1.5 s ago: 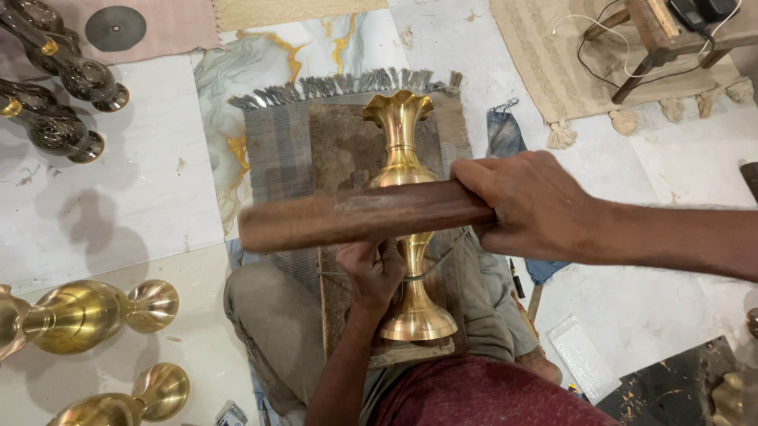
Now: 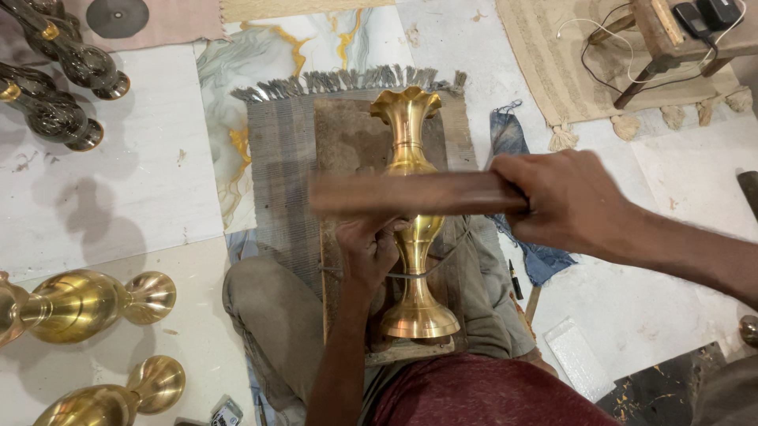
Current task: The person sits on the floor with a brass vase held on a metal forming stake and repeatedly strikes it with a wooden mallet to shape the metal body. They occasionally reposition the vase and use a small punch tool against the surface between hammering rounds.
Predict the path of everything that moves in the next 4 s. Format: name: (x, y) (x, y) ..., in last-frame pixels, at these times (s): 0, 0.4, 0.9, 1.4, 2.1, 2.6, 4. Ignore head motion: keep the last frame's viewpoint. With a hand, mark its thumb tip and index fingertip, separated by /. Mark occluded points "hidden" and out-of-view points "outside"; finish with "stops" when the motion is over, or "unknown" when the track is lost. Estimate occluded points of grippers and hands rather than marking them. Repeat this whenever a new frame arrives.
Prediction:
wooden mallet stick: (420, 194) (413, 164) (399, 194) (394, 213) (404, 225) (374, 377) (439, 198)
small metal punch: (396, 221) (400, 210) hidden hidden hidden (334, 199) (394, 219)
left hand: (390, 210)/(403, 202) (387, 213)/(400, 202) (386, 220)/(399, 207) (387, 233)/(401, 219) (400, 238)/(408, 223) (349, 203)/(325, 187) (380, 221)/(394, 202)
right hand: (515, 215)/(506, 189) (507, 212)/(507, 191) (503, 212)/(496, 195) (509, 216)/(492, 194) (518, 224)/(509, 200) (430, 332)/(419, 313) (518, 232)/(514, 209)

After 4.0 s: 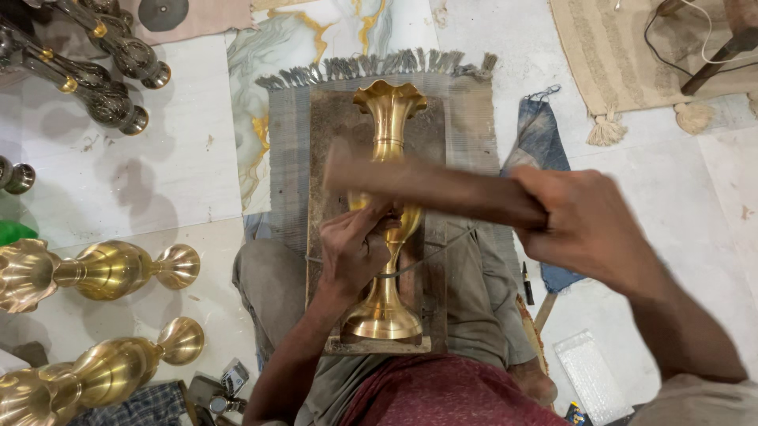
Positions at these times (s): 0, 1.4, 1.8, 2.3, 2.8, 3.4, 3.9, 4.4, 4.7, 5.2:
wooden mallet stick: (438, 192) (442, 215) (501, 197) (425, 208) (416, 316) (402, 383) (488, 244) (462, 228) (467, 193) (432, 218)
small metal punch: (392, 211) hidden (414, 212) (367, 221) (325, 229) (360, 216) (409, 213) (409, 212) (409, 212) (413, 222)
left hand: (379, 212)/(392, 194) (394, 223)/(421, 208) (399, 224)/(417, 202) (386, 233)/(410, 206) (339, 231)/(321, 222) (375, 221)/(363, 201) (378, 230)/(403, 202) (385, 227)/(410, 204) (377, 235)/(403, 203) (374, 236)/(396, 212)
right hand: (521, 233)/(518, 207) (485, 260)/(494, 240) (489, 243)/(498, 234) (509, 249)/(515, 224) (444, 336)/(439, 300) (428, 352)/(436, 321) (467, 298)/(476, 284) (507, 262)/(510, 248) (495, 246)/(500, 231) (500, 255)/(500, 229)

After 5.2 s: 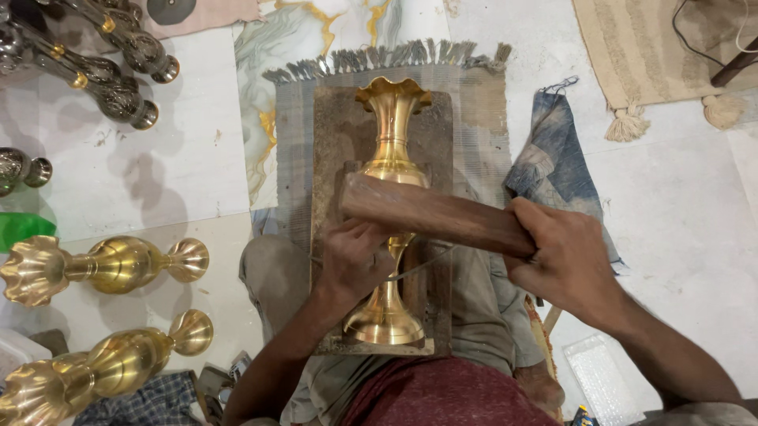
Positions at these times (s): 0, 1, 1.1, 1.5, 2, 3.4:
wooden mallet stick: (438, 217) (491, 248) (463, 243) (514, 283) (455, 208) (416, 217)
small metal punch: (419, 221) (427, 241) (371, 224) (389, 206) (400, 217) hidden
left hand: (380, 234)/(402, 210) (397, 247)/(412, 238) (394, 235)/(415, 226) (389, 216)/(386, 195) (381, 229)/(391, 205) (387, 235)/(402, 228)
right hand: (508, 256)/(509, 230) (505, 274)/(516, 255) (513, 282)/(521, 264) (441, 297)/(456, 295) (495, 252)/(498, 223) (503, 257)/(503, 227)

